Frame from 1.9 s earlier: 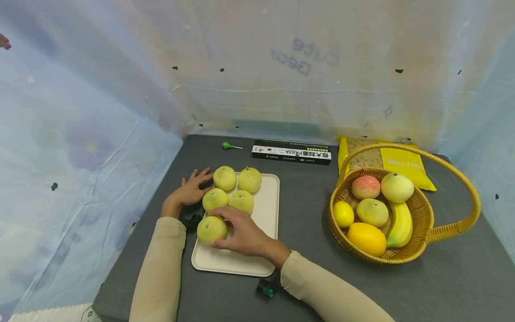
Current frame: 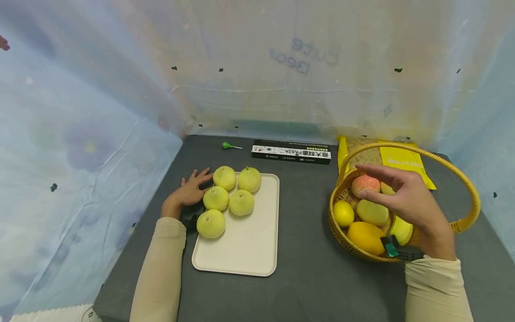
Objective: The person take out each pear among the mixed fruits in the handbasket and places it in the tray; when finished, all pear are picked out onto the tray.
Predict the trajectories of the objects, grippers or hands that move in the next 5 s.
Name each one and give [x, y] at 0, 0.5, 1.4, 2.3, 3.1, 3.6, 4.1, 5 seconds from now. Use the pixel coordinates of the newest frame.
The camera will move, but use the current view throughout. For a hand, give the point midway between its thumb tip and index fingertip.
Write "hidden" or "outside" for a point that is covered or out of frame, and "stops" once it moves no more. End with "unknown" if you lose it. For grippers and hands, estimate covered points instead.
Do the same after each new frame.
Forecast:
pale yellow-green pear: [393, 187] [393, 187] [393, 187] [374, 193] [312, 212] [272, 219] [245, 228] [238, 226]
right hand: [357, 180] [382, 166] [391, 182] [371, 190] [310, 211] [268, 220] [240, 230] [244, 228]

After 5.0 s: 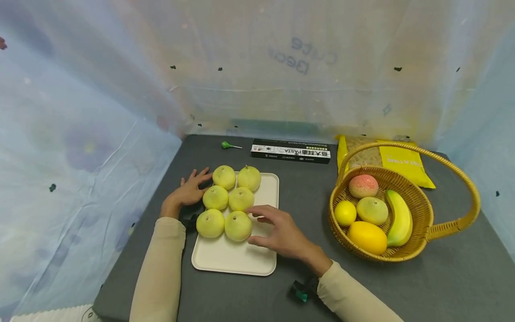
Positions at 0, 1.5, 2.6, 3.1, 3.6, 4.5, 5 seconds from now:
yellow-green pear: [372, 210] [372, 210] [374, 200] [338, 209] [285, 230] [225, 257] [220, 259]
right hand: [244, 228] [366, 196] [368, 196] [333, 207] [279, 230] [216, 261] [212, 264]

